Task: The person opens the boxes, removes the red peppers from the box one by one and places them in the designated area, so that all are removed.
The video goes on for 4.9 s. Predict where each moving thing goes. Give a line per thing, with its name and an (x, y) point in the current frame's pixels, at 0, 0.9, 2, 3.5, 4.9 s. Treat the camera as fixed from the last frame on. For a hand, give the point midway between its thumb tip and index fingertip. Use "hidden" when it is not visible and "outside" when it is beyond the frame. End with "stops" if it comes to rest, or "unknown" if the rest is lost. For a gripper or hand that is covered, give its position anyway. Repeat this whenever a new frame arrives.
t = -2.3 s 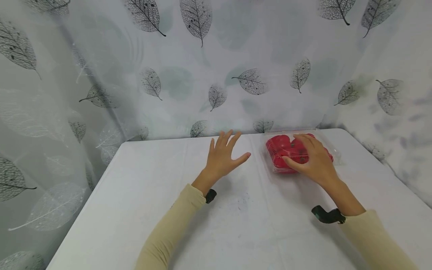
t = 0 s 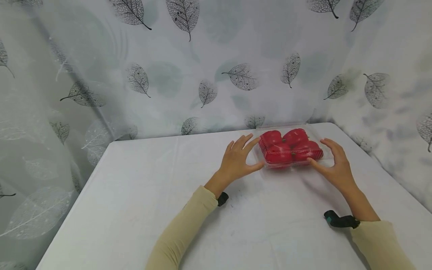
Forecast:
left hand: (263, 150) (271, 155) (275, 154) stops
right hand: (317, 150) (323, 153) (326, 153) (330, 155) (329, 155)

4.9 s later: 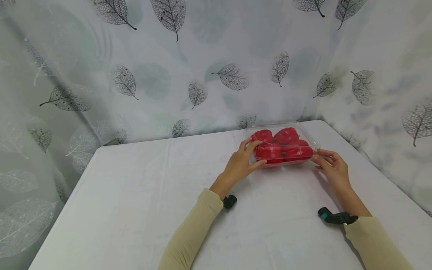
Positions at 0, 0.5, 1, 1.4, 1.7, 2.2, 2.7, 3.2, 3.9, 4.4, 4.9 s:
clear plastic clamshell box: (282, 146) (282, 146) (282, 144) (282, 144) (281, 143) (279, 136) stops
left hand: (265, 152) (265, 153) (265, 152) (261, 148) (258, 146) (258, 146) (258, 147) (261, 149) (268, 153) (273, 153) (274, 153)

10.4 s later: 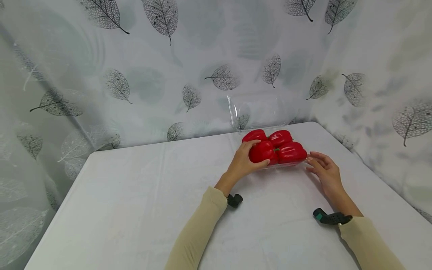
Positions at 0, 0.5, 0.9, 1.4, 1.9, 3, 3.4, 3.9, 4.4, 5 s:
red bell pepper: (262, 152) (262, 152) (261, 151) (261, 151) (262, 149) (257, 147) (254, 146) (248, 143) (242, 143) (236, 145)
left hand: (267, 151) (267, 150) (267, 150) (266, 150) (266, 147) (262, 146) (258, 144) (252, 142) (246, 142) (240, 143)

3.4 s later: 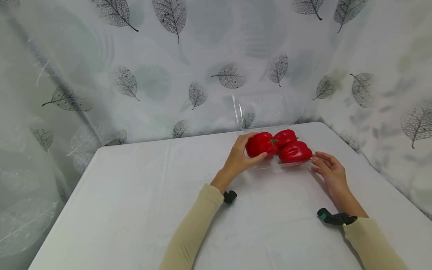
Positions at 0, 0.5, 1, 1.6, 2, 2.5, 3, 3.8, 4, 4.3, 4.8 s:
red bell pepper: (259, 145) (254, 142) (247, 142) (241, 144) (238, 144) (236, 145) (234, 146) (232, 147) (230, 147) (229, 149) (229, 152)
left hand: (263, 143) (258, 141) (252, 141) (246, 142) (241, 143) (238, 143) (236, 143) (234, 146) (233, 146) (232, 146) (231, 148)

